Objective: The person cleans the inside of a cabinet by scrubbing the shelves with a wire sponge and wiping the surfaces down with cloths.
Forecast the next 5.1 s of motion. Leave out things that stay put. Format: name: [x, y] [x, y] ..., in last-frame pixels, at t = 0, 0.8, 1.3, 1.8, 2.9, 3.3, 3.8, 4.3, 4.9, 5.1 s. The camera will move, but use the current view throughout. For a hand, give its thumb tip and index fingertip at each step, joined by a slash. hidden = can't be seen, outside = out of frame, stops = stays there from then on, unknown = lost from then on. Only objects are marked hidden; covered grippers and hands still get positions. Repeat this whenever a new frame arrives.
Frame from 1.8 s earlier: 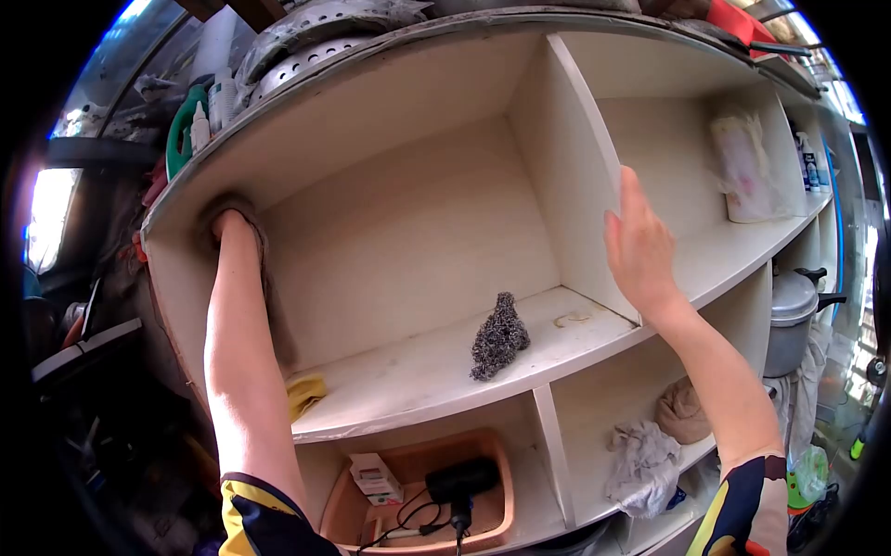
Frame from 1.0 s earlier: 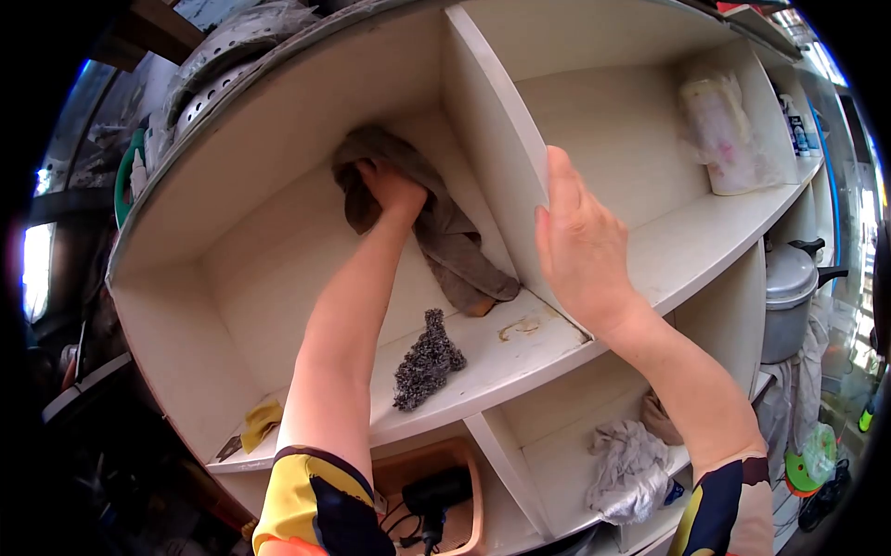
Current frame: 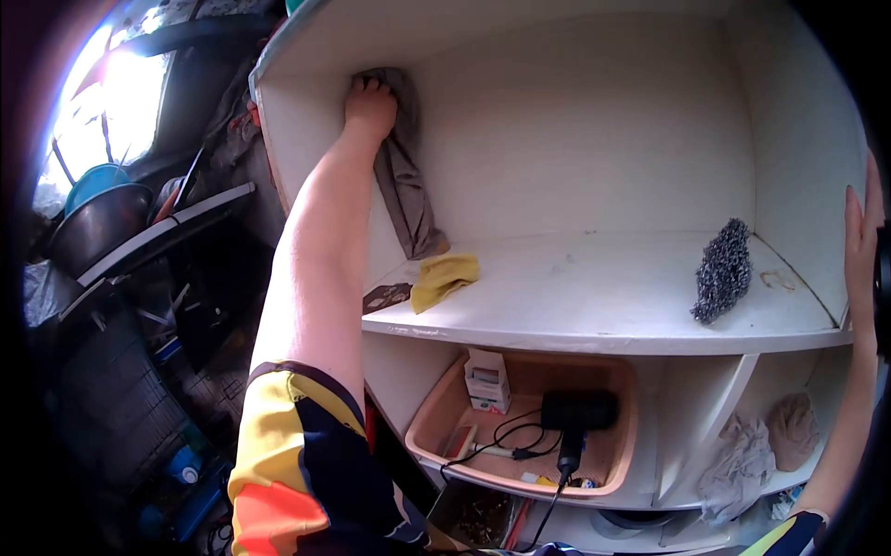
grey-brown towel: [404, 160] [360, 161] [344, 203] [362, 271] [371, 188] [326, 180] [502, 77] [456, 116] [588, 20] [719, 81]
left hand: [382, 108]/[381, 105] [335, 117]/[349, 110] [319, 168]/[329, 161] [341, 289]/[343, 283] [346, 144]/[348, 136] [272, 90]/[269, 75] outside [361, 21]/outside outside unknown

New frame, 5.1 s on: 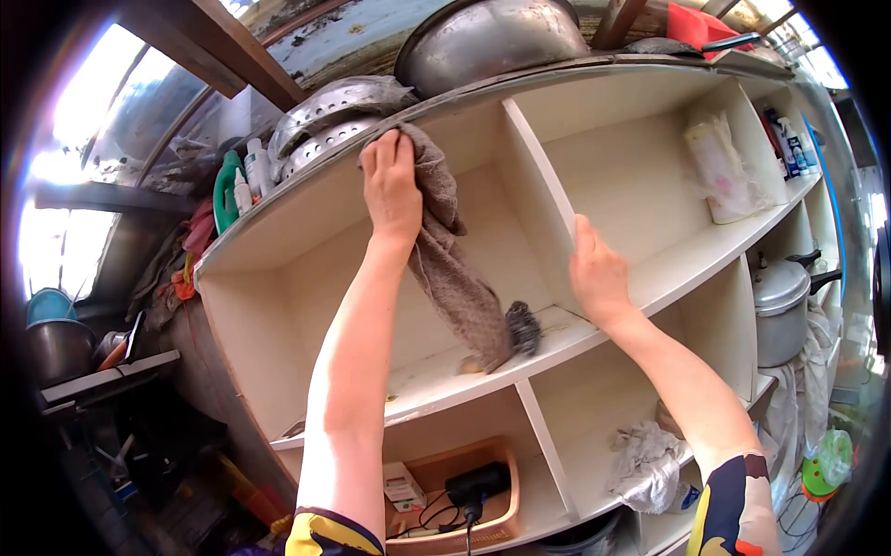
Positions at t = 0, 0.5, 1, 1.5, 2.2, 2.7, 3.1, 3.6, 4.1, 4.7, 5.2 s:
grey-brown towel: [443, 243] [511, 228] [502, 236] [490, 242] [274, 358] [271, 370] [298, 380] [312, 417] [449, 357] [338, 396] [439, 359]
steel wire sponge: [522, 328] [522, 328] [522, 328] [547, 301] [528, 313] [527, 313] [520, 317] [507, 324] [507, 325] [482, 330] [489, 327]
small yellow cloth: [320, 407] [320, 407] [320, 407] [320, 407] [320, 407] [320, 407] [320, 407] [320, 407] [443, 372] [467, 368] [467, 368]
left hand: [401, 165]/[406, 134] [488, 127]/[496, 98] [495, 123]/[511, 94] [477, 133]/[488, 108] [225, 279]/[217, 250] [246, 294]/[245, 283] [283, 336]/[288, 321] [332, 405]/[339, 390] [460, 357]/[472, 341] [348, 388]/[360, 376] [450, 350]/[458, 340]
right hand: [581, 250]/[581, 219] [579, 258]/[580, 222] [544, 345]/[533, 325] [542, 337]/[537, 328] [546, 331]/[536, 325] [546, 330]/[536, 321] [550, 328]/[541, 322] [543, 329]/[536, 323] [546, 328]/[539, 325] [540, 333]/[534, 333] [554, 331]/[544, 330]

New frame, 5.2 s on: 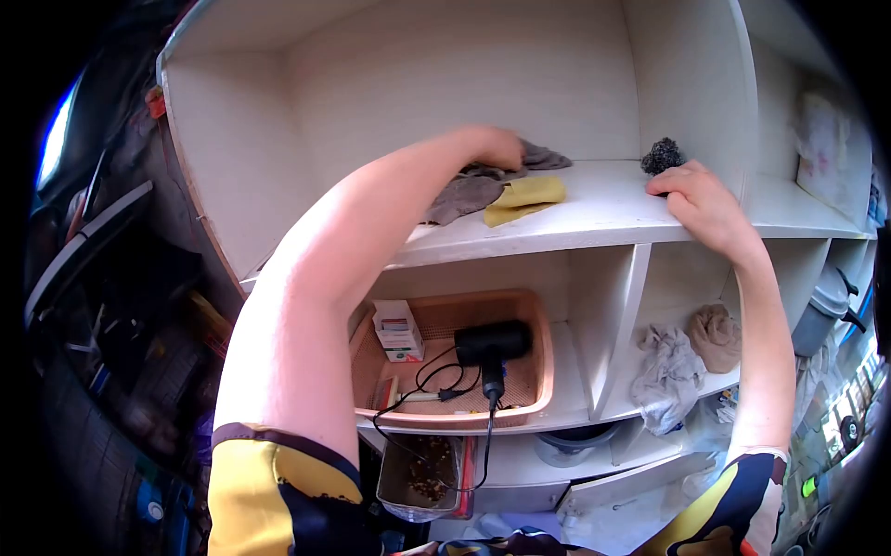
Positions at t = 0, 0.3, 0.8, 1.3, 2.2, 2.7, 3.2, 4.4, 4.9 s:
grey-brown towel: [487, 178] [369, 208] [368, 212] [372, 210] [380, 211] [529, 124] [563, 139] [593, 21] outside
steel wire sponge: [661, 158] [657, 162] [635, 176] [635, 176] [642, 178] [662, 175] [664, 166] [704, 157] [687, 163]
left hand: [508, 170]/[516, 160] [372, 194]/[366, 190] [370, 214]/[361, 197] [365, 213]/[358, 198] [368, 220]/[373, 196] [508, 102]/[529, 93] [556, 129]/[577, 135] [606, 31]/[612, 20] outside
right hand: [676, 197]/[657, 189] [674, 196]/[655, 185] [617, 190]/[614, 161] [513, 191]/[502, 178] [656, 196]/[639, 179] [654, 191]/[638, 176] [658, 186]/[641, 183] [665, 192]/[646, 187] [668, 191]/[645, 186]

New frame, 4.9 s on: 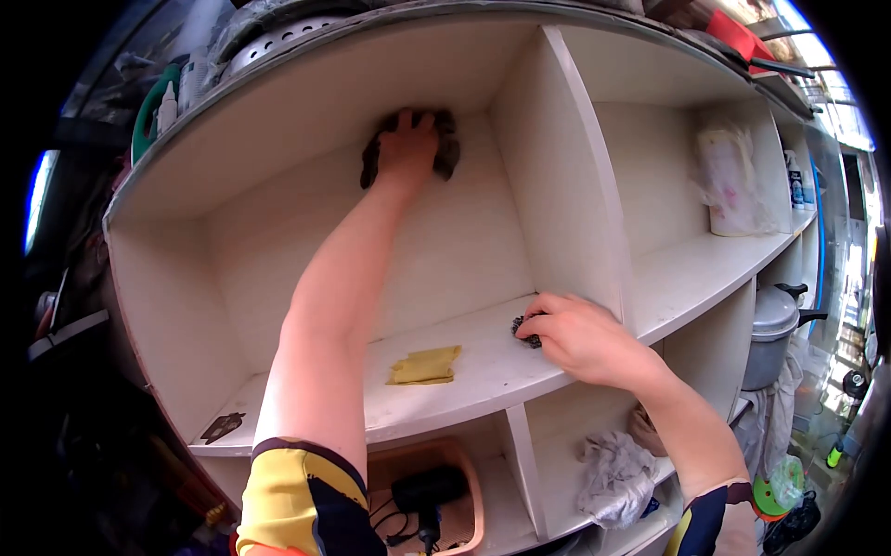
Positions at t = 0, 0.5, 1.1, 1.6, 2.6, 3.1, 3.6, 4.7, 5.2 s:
grey-brown towel: [414, 143] [223, 239] [434, 143] [461, 138] [525, 112] [539, 54] [540, 59] [487, 256] [579, 480]
steel wire sponge: [528, 329] [522, 331] [525, 333] [525, 334] [523, 336] [525, 335] [516, 345] [515, 333] [515, 333]
left hand: [418, 149]/[419, 139] [221, 241]/[215, 239] [434, 143]/[437, 126] [474, 150]/[487, 137] [519, 111]/[524, 73] [554, 74]/[578, 53] [546, 57]/[574, 38] [448, 252]/[512, 213] [562, 501]/[576, 444]
right hand: [546, 334]/[525, 333] [538, 336]/[521, 334] [539, 341]/[520, 339] [542, 341]/[525, 342] [540, 334]/[523, 338] [545, 333]/[526, 337] [515, 360]/[503, 346] [595, 400]/[585, 380] [559, 518]/[591, 431]

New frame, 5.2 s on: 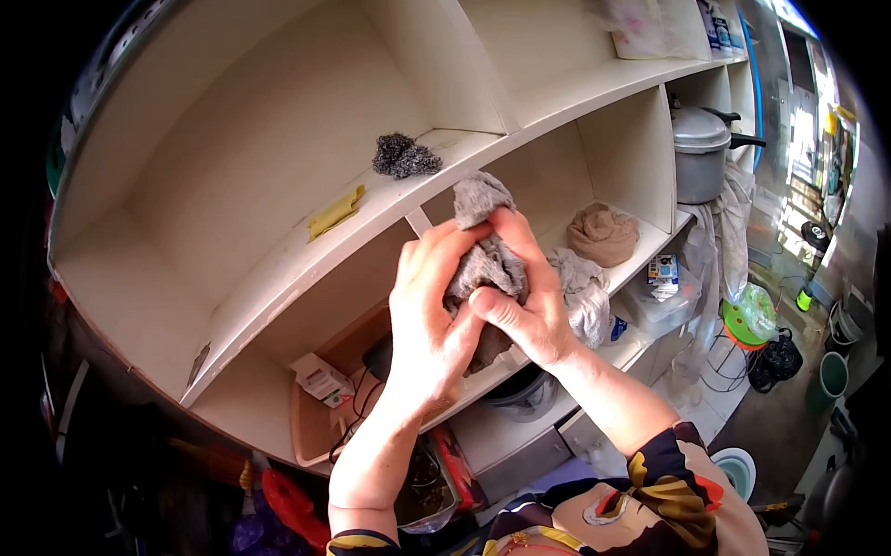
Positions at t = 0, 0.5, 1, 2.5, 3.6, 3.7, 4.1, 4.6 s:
grey-brown towel: [484, 261] [552, 169] [558, 170] [444, 239] [209, 415] [206, 412] [211, 415] [204, 428]
left hand: [478, 290]/[470, 225] [253, 289]/[233, 256] [255, 306]/[259, 299] [202, 410]/[178, 406] [211, 414]/[187, 408] [211, 412]/[188, 406] [215, 416]/[188, 409] [219, 417]/[194, 407]
right hand: [473, 303]/[483, 211] [545, 157]/[566, 124] [550, 164]/[562, 131] [438, 227]/[427, 188] [214, 412]/[198, 404] [212, 413]/[199, 406] [224, 415]/[195, 405] [197, 410]/[179, 396]

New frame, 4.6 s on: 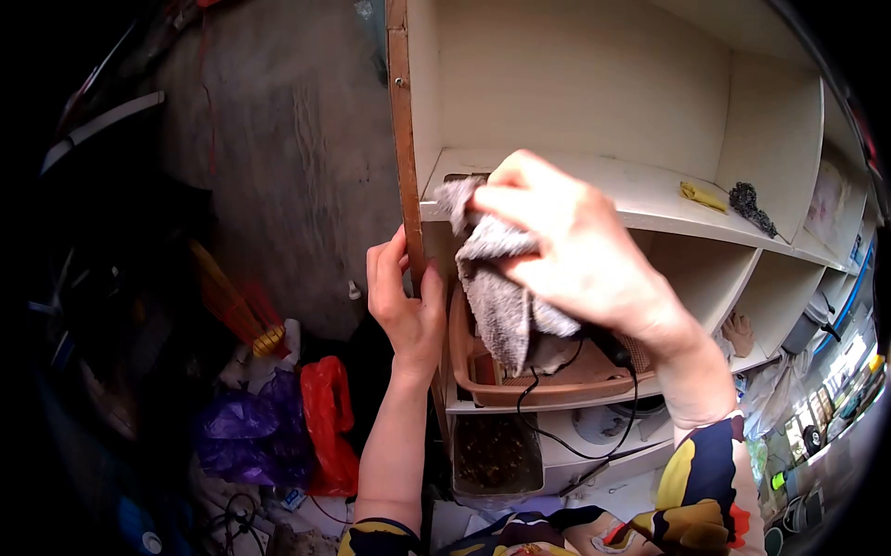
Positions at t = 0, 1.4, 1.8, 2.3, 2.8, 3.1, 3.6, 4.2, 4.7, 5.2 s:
grey-brown towel: [494, 271] [518, 176] [493, 155] [533, 202] [559, 206] [627, 199] [749, 115] [756, 214] [698, 190] [673, 181]
steel wire sponge: [749, 206] [749, 206] [749, 206] [749, 206] [749, 206] [749, 206] [749, 206] [749, 206] [682, 203] [506, 168]
left hand: [428, 266]/[410, 228] [424, 266]/[406, 235] [425, 264]/[408, 235] [427, 260]/[409, 233] [422, 269]/[402, 241] [416, 267]/[398, 240] [559, 266]/[574, 235] [631, 189]/[633, 166] [704, 208]/[700, 194] [519, 168]/[518, 159]
right hand: [515, 240]/[489, 196] [476, 176]/[447, 160] [453, 156]/[445, 141] [501, 184]/[454, 188] [537, 184]/[511, 175] [612, 184]/[596, 166] [740, 70]/[737, 60] [725, 185]/[710, 175] [660, 174]/[641, 157] [645, 177]/[629, 159]

